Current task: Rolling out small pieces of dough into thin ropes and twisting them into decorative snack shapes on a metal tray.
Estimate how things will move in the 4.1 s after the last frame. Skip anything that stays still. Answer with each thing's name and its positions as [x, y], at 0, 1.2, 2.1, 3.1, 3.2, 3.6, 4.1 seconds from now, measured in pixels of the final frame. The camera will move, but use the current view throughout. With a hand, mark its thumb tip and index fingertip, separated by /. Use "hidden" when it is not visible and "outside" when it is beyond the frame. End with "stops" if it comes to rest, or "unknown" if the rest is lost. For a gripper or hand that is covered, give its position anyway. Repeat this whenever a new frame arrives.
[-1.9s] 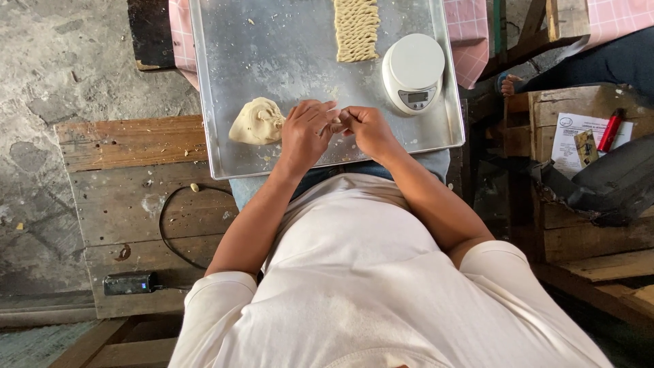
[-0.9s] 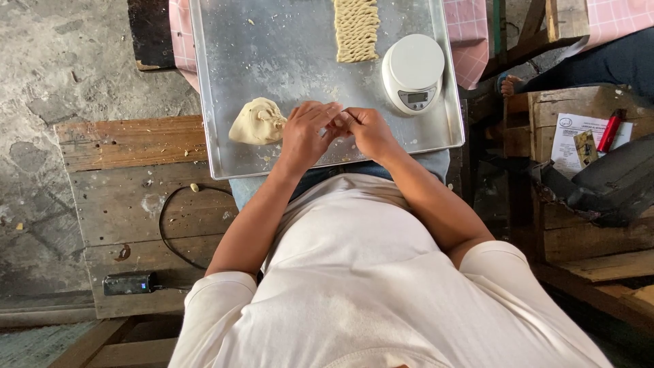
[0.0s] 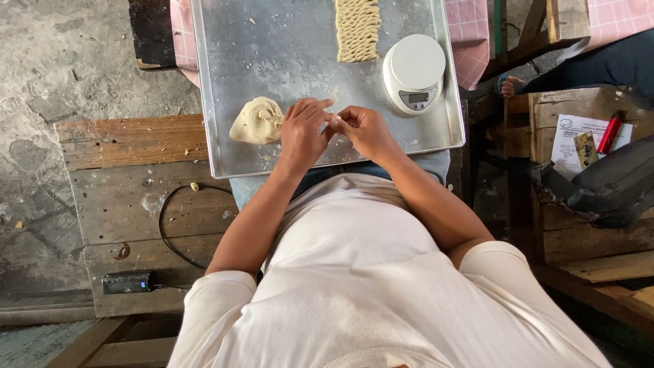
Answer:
left hand: [341, 118]/[334, 117] [321, 106]/[315, 87] [315, 99]/[305, 77] [319, 102]/[314, 82] [317, 101]/[312, 82] [324, 104]/[317, 80] [319, 101]/[313, 80]
right hand: [333, 116]/[332, 126] [336, 102]/[326, 83] [305, 105]/[303, 71] [269, 65]/[275, 28] [259, 49]/[267, 14] [302, 112]/[294, 73] [299, 109]/[293, 73]

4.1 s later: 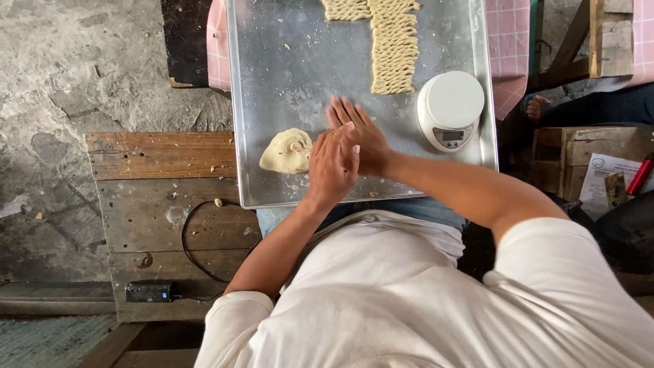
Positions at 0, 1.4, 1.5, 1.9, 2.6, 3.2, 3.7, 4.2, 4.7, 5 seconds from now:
small dough piece: hidden hidden hidden hidden [351, 124] [353, 125] [357, 131] [361, 130] [364, 140] [364, 139]
left hand: [355, 145]/[352, 126] [354, 149]/[350, 129] [350, 147]/[344, 125] [346, 135]/[336, 103] [343, 130]/[342, 103] [346, 157]/[344, 130] [356, 159]/[351, 131] [356, 156]/[351, 128] [362, 171]/[357, 143] [365, 166]/[361, 141]
right hand: [330, 141]/[327, 106] [315, 124]/[316, 87] [305, 96]/[308, 64] [345, 98]/[339, 74] [352, 124]/[347, 98] [366, 151]/[363, 122] [364, 159]/[364, 129] [366, 153]/[370, 123] [379, 160]/[377, 132] [370, 167]/[370, 139]

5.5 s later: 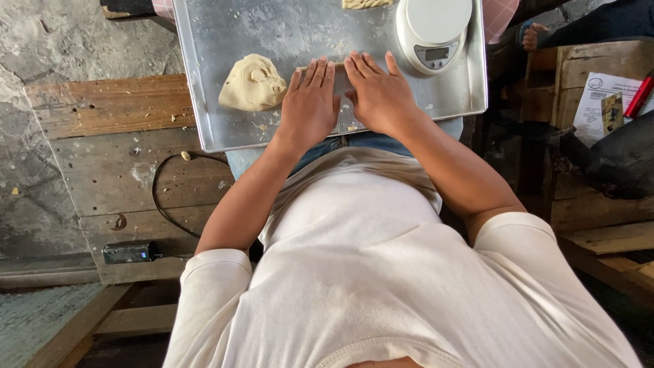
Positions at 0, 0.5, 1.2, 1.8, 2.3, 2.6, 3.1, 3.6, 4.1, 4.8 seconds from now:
small dough piece: [338, 64] [338, 63] [337, 78] [338, 77] [349, 77] [349, 75] [347, 75] [347, 81] [346, 84] [344, 87]
left hand: [339, 95]/[331, 64] [336, 93]/[326, 59] [341, 105]/[327, 73] [343, 106]/[323, 75] [349, 101]/[339, 74] [351, 98]/[337, 69] [340, 101]/[323, 70] [307, 94]/[306, 89] [331, 100]/[330, 85] [341, 89]/[340, 73]
right hand: [345, 92]/[348, 59] [346, 90]/[350, 55] [345, 101]/[345, 71] [346, 98]/[353, 65] [355, 98]/[360, 69] [355, 97]/[362, 66] [364, 97]/[368, 66] [385, 83]/[380, 75] [368, 96]/[365, 96] [346, 105]/[351, 104]

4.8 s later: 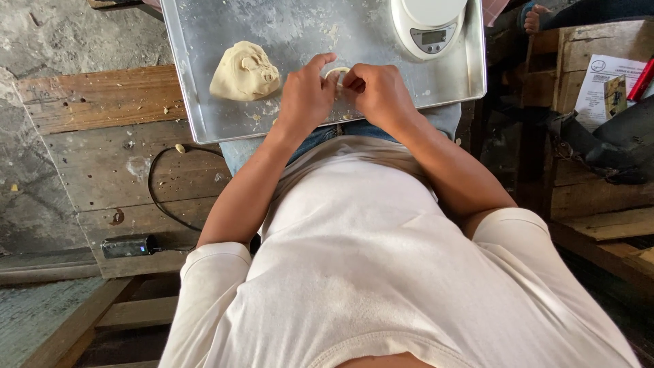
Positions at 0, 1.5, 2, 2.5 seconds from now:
small dough piece: [337, 72] [343, 91] stops
left hand: [334, 74]/[334, 57] [329, 94]/[328, 89] [331, 90]/[327, 90] [324, 93]/[324, 93]
right hand: [340, 91]/[345, 90] [362, 88]/[356, 85] [361, 79]/[367, 91] [354, 76]/[379, 97]

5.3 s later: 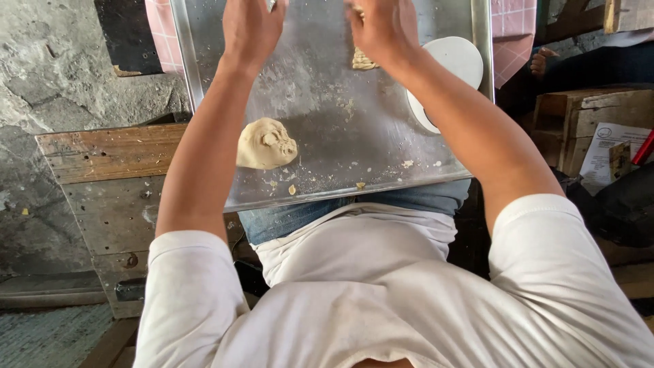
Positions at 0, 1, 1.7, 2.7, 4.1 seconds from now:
large dough lump: [266, 144] [265, 141] [270, 144] [250, 114] [253, 121]
left hand: [281, 10]/outside [279, 146]/[270, 133] [280, 108]/[264, 120] [261, 109]/[237, 110] [247, 110]/[245, 105]
right hand: [350, 24]/[348, 16] [329, 190]/[330, 173] stops

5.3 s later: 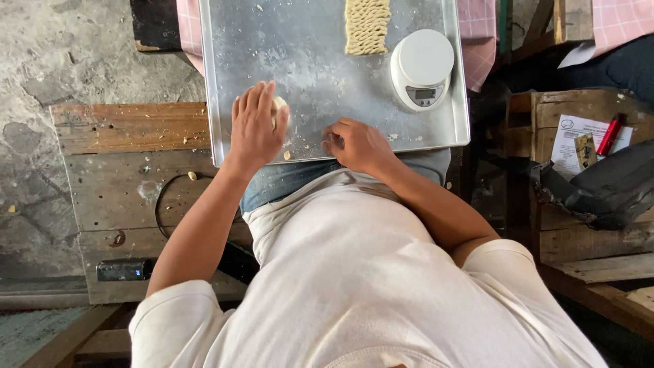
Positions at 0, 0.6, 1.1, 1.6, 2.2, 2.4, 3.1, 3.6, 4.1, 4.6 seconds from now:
large dough lump: [271, 112] [281, 130] [259, 80] [267, 84] [268, 85] [266, 82] [260, 88] [255, 90] stops
small dough piece: hidden hidden hidden hidden [284, 84] [299, 102] [335, 110] [336, 109] [333, 106] [344, 100]
left hand: [282, 109]/[272, 87] [302, 140]/[290, 119] [288, 86]/[260, 66] [282, 86]/[266, 77] [273, 78]/[267, 80] [280, 81]/[266, 74] [262, 67]/[235, 31] [337, 116]/[338, 100] [331, 109]/[334, 105] [301, 91]/[300, 85]
right hand: [324, 143]/[327, 137] [324, 141]/[327, 133] [324, 144]/[325, 135] [313, 130]/[312, 116] [289, 87]/[293, 94] [298, 104]/[301, 99] [342, 108]/[334, 98] [341, 105]/[341, 100] [330, 114]/[331, 97] [340, 102]/[341, 95]

